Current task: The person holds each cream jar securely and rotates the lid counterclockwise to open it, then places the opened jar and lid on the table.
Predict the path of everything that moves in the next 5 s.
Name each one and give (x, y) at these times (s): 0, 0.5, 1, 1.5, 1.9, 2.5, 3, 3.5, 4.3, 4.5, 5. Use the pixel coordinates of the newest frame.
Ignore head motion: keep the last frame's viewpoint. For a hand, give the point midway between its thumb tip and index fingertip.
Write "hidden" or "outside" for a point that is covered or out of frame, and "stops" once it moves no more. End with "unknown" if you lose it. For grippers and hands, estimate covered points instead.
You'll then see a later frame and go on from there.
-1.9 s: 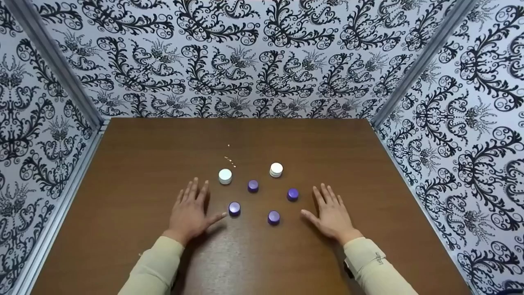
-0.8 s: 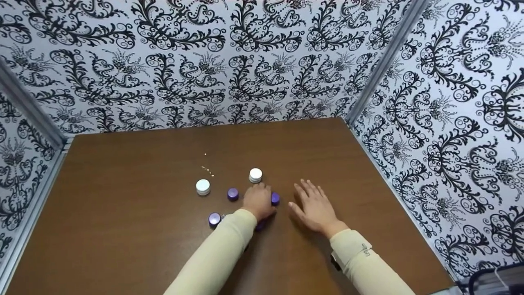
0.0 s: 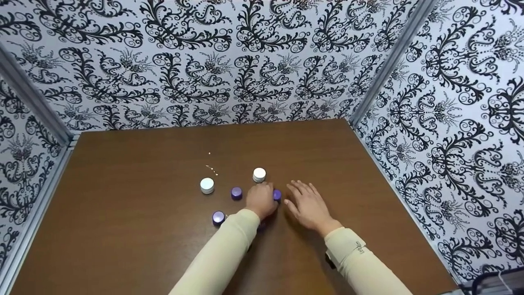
right hand: (288, 195) (279, 195) (274, 195) (276, 196) (278, 200) stops

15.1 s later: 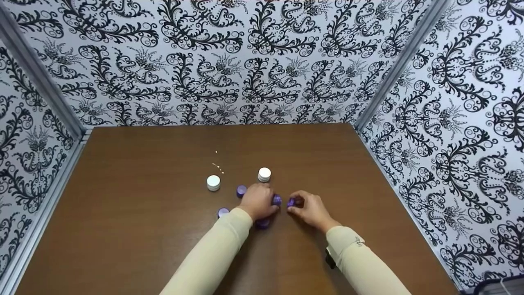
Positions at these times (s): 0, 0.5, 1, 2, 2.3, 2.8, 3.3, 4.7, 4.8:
left hand: (275, 205) (274, 205) (274, 205) (274, 206) (273, 207) (273, 206) (273, 206) (261, 225) (262, 225)

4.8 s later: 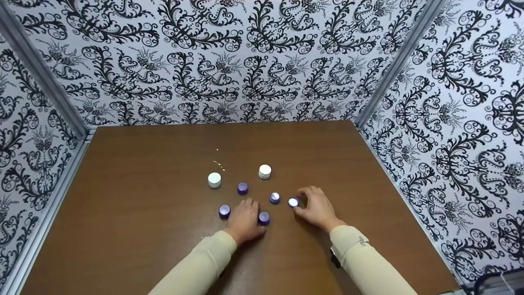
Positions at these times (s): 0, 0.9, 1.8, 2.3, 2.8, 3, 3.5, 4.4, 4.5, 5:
right hand: (298, 203) (283, 209) (273, 211) (269, 213) (271, 216) stops

